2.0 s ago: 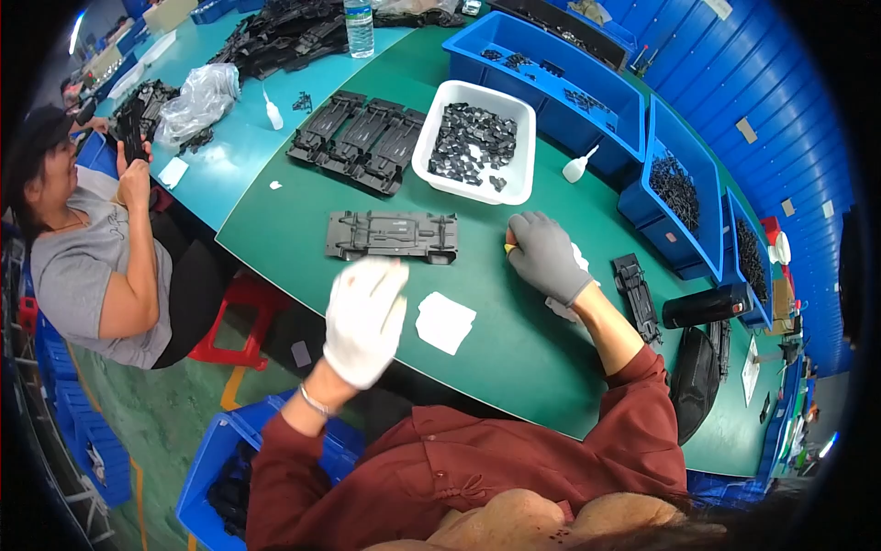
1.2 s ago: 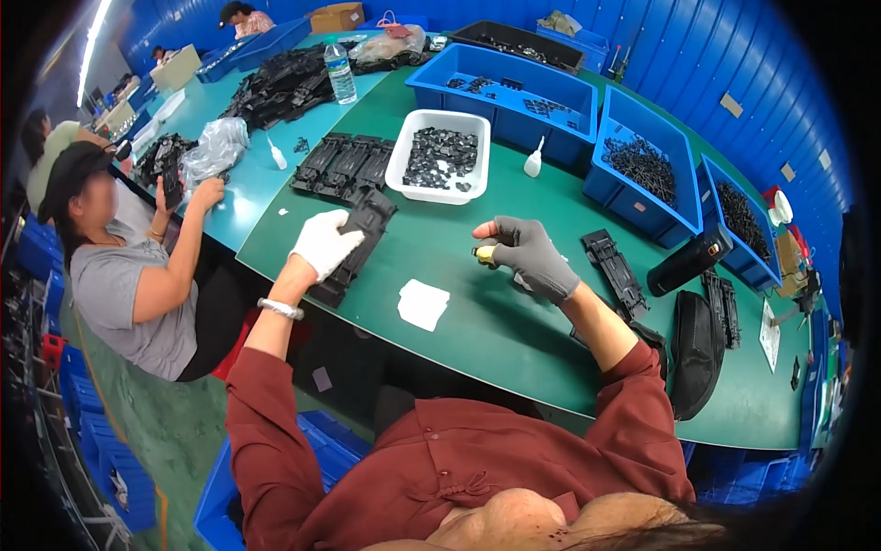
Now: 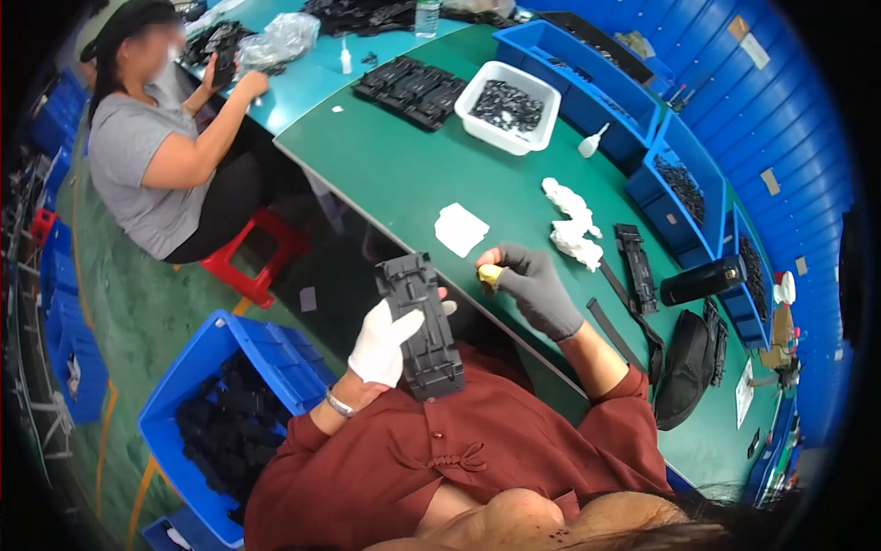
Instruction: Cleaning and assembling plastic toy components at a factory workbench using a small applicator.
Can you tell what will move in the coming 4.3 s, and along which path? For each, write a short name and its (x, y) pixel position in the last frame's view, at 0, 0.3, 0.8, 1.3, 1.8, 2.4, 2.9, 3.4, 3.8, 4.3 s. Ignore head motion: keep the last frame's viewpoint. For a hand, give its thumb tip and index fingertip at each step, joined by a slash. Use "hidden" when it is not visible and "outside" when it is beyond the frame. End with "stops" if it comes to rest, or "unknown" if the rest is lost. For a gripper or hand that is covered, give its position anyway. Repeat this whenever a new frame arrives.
black plastic toy car chassis: (420, 326) (417, 325) (417, 323) (405, 310) stops
left hand: (422, 311)/(428, 281) (414, 313)/(424, 278) (421, 304)/(431, 280) (416, 299)/(421, 274) (414, 294)/(429, 286) (412, 296)/(427, 286) (412, 297)/(420, 278) (408, 292)/(418, 280) (371, 285)/(425, 282) (358, 286)/(423, 282)
right hand: (487, 274)/(481, 273) (490, 274)/(484, 271) (498, 258)/(494, 258) (493, 236)/(485, 229) (488, 243)/(481, 234) (488, 236)/(482, 227) (487, 236)/(480, 225) (489, 234)/(481, 223) (478, 238)/(468, 227) (476, 230)/(468, 223)

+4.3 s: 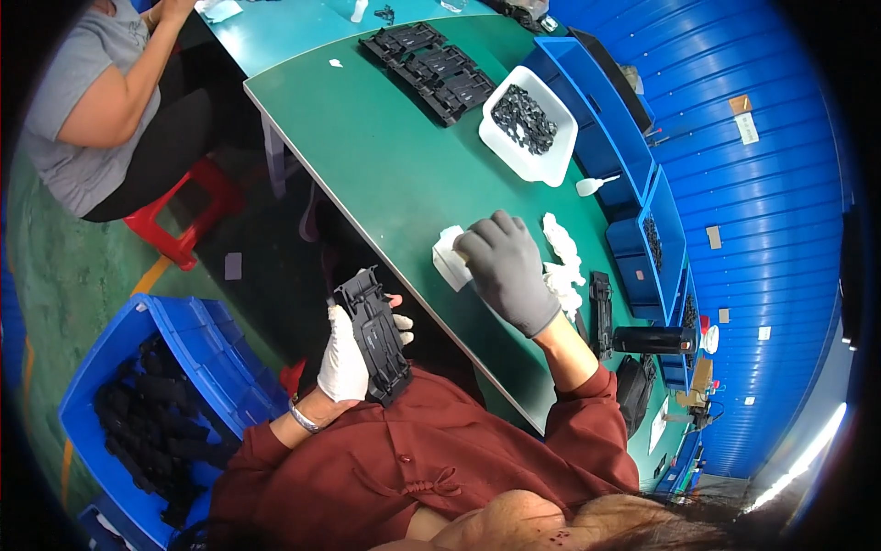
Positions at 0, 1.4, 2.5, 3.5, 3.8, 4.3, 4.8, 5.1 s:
black plastic toy car chassis: (373, 336) (367, 337) (383, 348) (410, 358) (414, 354) (424, 360) stops
left hand: (323, 303)/(392, 299) (319, 302)/(374, 285) (326, 297)/(396, 298) (367, 303)/(428, 299) (371, 309)/(431, 285) (381, 316)/(440, 289) stops
right hand: (469, 258)/(463, 249) (465, 268)/(462, 255) (483, 276)/(487, 274) (424, 345)/(421, 338) (428, 352)/(427, 347) (436, 364)/(435, 352) stops

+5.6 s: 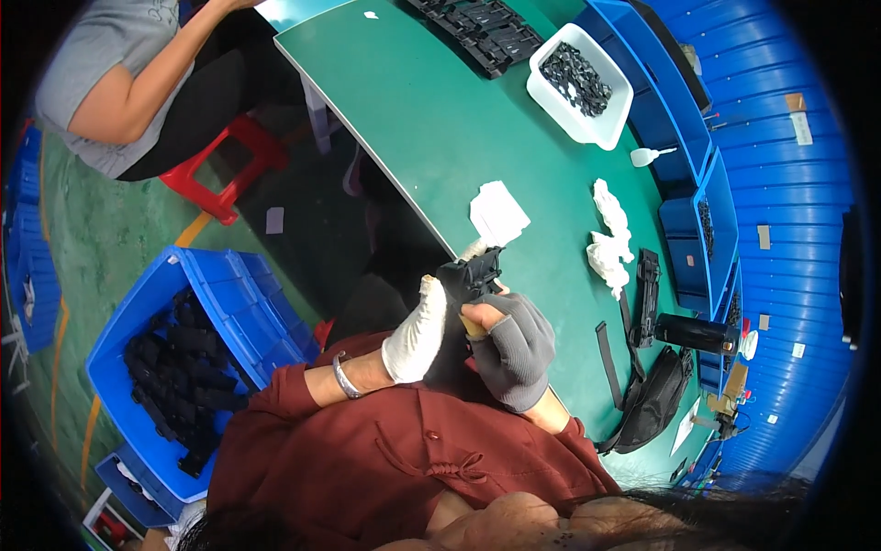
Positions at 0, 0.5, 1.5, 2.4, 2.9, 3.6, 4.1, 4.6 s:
black plastic toy car chassis: (456, 320) (457, 319) (468, 318) (482, 319) (482, 319) (490, 325) (488, 328) (509, 338)
left hand: (424, 270)/(489, 248) (426, 271)/(490, 254) (482, 354)/(490, 267) (482, 339)/(502, 272) (496, 339)/(515, 308) (500, 343)/(517, 314) (509, 331)/(520, 304) (543, 340)/(562, 311)
right hand: (469, 317)/(472, 308) (472, 314)/(476, 305) (490, 311)/(490, 300) (499, 329)/(504, 309) (499, 325)/(502, 307) (504, 325)/(513, 315) (529, 312)/(532, 301) (550, 309)/(548, 303)

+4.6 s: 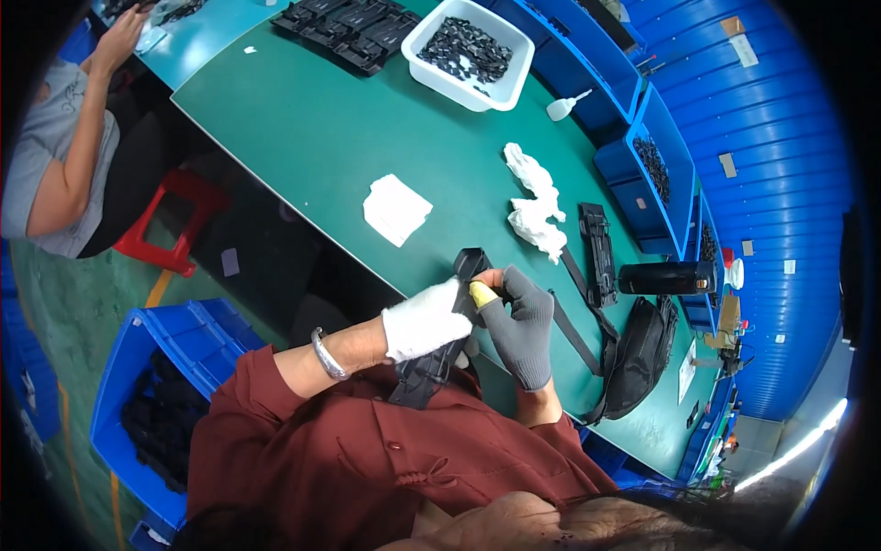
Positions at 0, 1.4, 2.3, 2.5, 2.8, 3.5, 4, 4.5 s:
black plastic toy car chassis: (442, 331) (456, 318) (456, 321) (456, 322) (459, 322) stops
left hand: (475, 326)/(496, 290) (459, 334)/(488, 288) (456, 336)/(490, 285) (453, 334)/(489, 282) (456, 333)/(490, 283) (471, 334)/(486, 306) stops
right hand: (480, 291)/(477, 285) (468, 325)/(475, 316) (473, 328)/(479, 317) (473, 325)/(481, 319) (476, 327)/(483, 317) (474, 336)/(483, 308) (475, 324)/(482, 309) (476, 331)/(484, 304)

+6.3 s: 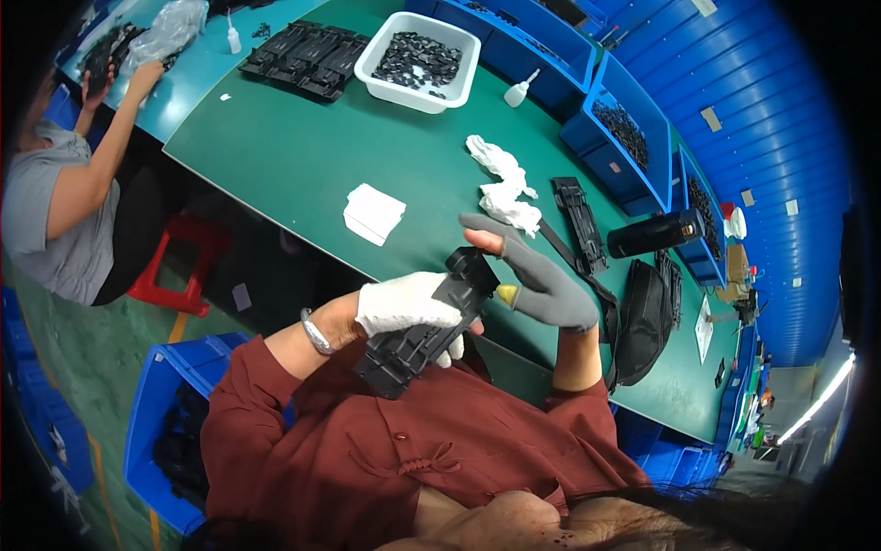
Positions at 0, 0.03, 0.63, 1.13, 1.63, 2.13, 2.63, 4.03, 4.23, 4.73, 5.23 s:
black plastic toy car chassis: (427, 325) (427, 326) (385, 286) (342, 270) (355, 277) (364, 279) (373, 280) (377, 283) (376, 282) (370, 275) (398, 253)
left hand: (467, 319)/(475, 325) (469, 318)/(475, 328) (379, 255)/(439, 280) (329, 269)/(380, 236) (330, 271)/(395, 246) (342, 277)/(408, 255) (345, 283)/(418, 263) (355, 286)/(421, 269) (353, 285)/(421, 267) (343, 291)/(413, 261) (377, 266)/(437, 242)
right hand: (509, 293)/(470, 238) (507, 291)/(468, 239) (478, 268)/(462, 248) (434, 295)/(426, 272) (431, 298)/(423, 283) (436, 305)/(431, 296) (442, 316)/(434, 306) (441, 325)/(431, 312) (441, 320)/(432, 308) (448, 312)/(444, 292) (460, 312)/(452, 286)

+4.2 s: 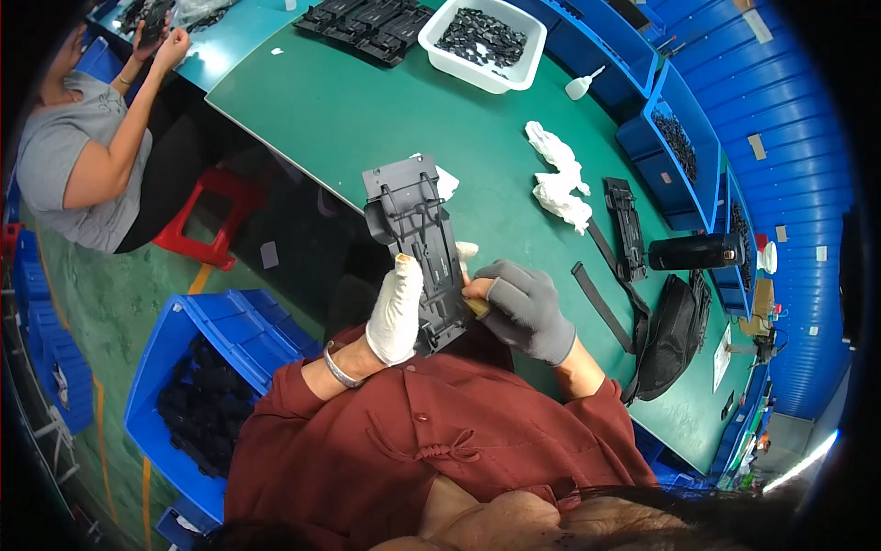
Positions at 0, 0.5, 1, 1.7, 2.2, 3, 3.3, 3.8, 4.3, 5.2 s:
black plastic toy car chassis: (420, 256) (415, 249) (448, 230) (549, 231) (535, 242) (515, 248) (524, 239) (525, 246) (531, 237) (528, 247)
left hand: (398, 257)/(466, 248) (387, 261)/(459, 240) (428, 240)/(487, 224) (548, 259)/(559, 232) (549, 277)/(553, 246) (548, 276)/(546, 260) (554, 270)/(555, 253) (545, 284)/(560, 255) (553, 267)/(560, 251) (525, 216)/(554, 248)
right hand: (479, 305)/(474, 291) (487, 297)/(486, 276) (500, 300)/(496, 271) (554, 299)/(554, 270) (552, 297)/(551, 267) (559, 296)/(565, 270) (556, 301)/(570, 289) (554, 301)/(563, 291) stops

